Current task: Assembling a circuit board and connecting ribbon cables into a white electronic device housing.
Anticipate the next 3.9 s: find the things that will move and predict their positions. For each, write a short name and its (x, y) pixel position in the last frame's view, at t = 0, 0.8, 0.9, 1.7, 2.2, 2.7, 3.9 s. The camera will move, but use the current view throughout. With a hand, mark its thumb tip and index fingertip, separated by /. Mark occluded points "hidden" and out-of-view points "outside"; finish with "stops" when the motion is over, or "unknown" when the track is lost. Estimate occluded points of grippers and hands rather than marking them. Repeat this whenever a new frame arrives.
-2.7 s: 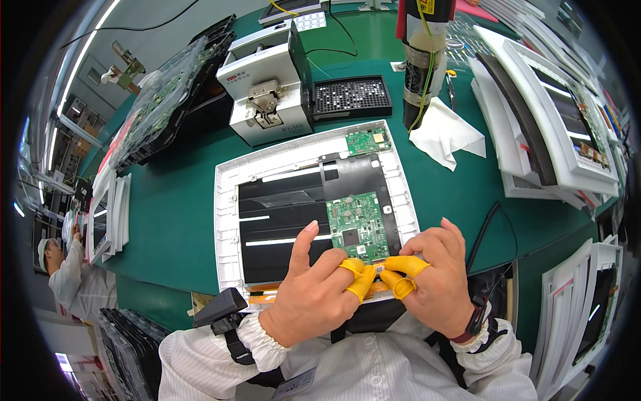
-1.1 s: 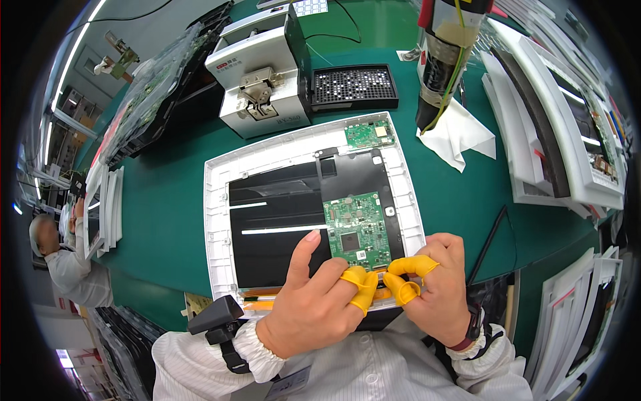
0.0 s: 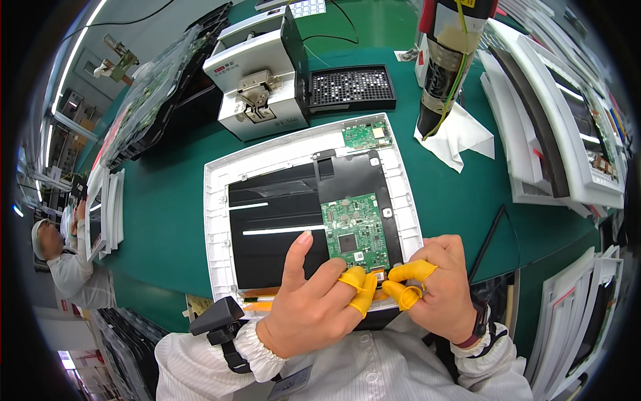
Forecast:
long narrow orange ribbon cable: (381, 295) (381, 295) (381, 295) (381, 295) (381, 295) (381, 295) (363, 294)
left hand: (356, 295)/(355, 291) (355, 297)/(354, 297) (356, 296)/(353, 297) (352, 295)/(353, 295) (349, 287)/(359, 283) (353, 296)/(359, 278) (339, 308)/(346, 283)
right hand: (394, 285)/(398, 274) (393, 281)/(397, 270) (394, 281)/(397, 269) (408, 290)/(404, 281) (418, 287)/(415, 279) (412, 290)/(410, 282) (441, 246)/(437, 228)

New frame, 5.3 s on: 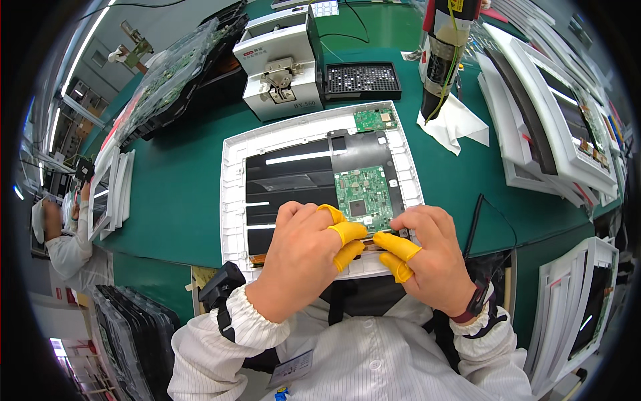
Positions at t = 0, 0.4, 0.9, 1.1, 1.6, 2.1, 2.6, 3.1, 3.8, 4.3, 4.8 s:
long narrow orange ribbon cable: (367, 249) (369, 256) (372, 259) (372, 260) (371, 260) (371, 260) (373, 260) (380, 258) stops
left hand: (351, 249)/(356, 230) (353, 254)/(358, 238) (356, 256)/(356, 243) (361, 258)/(357, 244) (359, 260)/(356, 249) (358, 256)/(358, 245) (356, 256)/(356, 246) (354, 255)/(352, 252) (348, 255)/(342, 259) (351, 255)/(347, 258) (351, 261)/(346, 262)
right hand: (393, 261)/(390, 242) (392, 256)/(389, 241) (395, 254)/(383, 237) (391, 257)/(380, 238) (394, 256)/(382, 240) (392, 255)/(387, 243) (395, 255)/(386, 244) (404, 246)/(388, 235) stops

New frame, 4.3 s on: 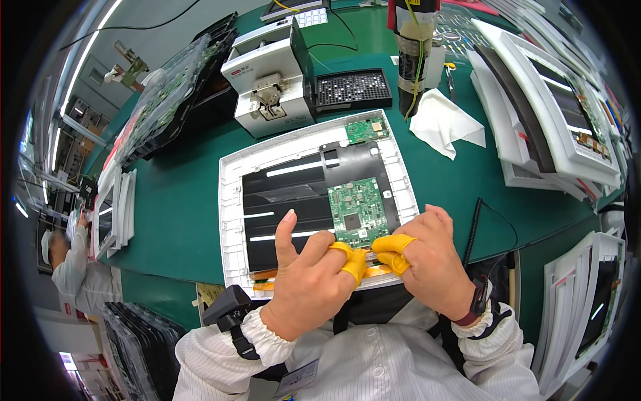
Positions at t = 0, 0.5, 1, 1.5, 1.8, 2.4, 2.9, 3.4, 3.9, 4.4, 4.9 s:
left hand: (348, 268)/(345, 271) (349, 274)/(344, 275) (355, 274)/(361, 265) (355, 273)/(356, 267) (355, 276)/(356, 268) (350, 279)/(353, 270) (349, 278)/(350, 270) (350, 278)/(351, 270) (348, 275)/(348, 270) stops
right hand: (401, 256)/(387, 248) (398, 258)/(389, 247) (394, 262)/(391, 252) (393, 264)/(389, 249) (397, 264)/(388, 248) (400, 268)/(388, 258) (395, 267)/(388, 260) (393, 269)/(386, 262) (394, 263)/(377, 245) (394, 265)/(378, 253) (395, 269)/(387, 260)

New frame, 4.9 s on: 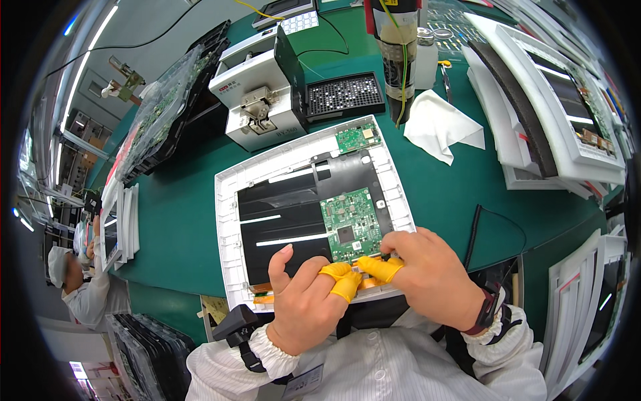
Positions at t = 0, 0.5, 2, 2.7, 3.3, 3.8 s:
left hand: (347, 283)/(343, 285) (332, 277)/(337, 263) (343, 282)/(337, 270) (338, 286)/(338, 275) (341, 286)/(339, 277) (343, 286)/(340, 275)
right hand: (393, 280)/(385, 272) (397, 278)/(378, 266) (373, 274)/(361, 269) (374, 276)/(358, 269) (373, 278)/(360, 271) (374, 278)/(366, 270)

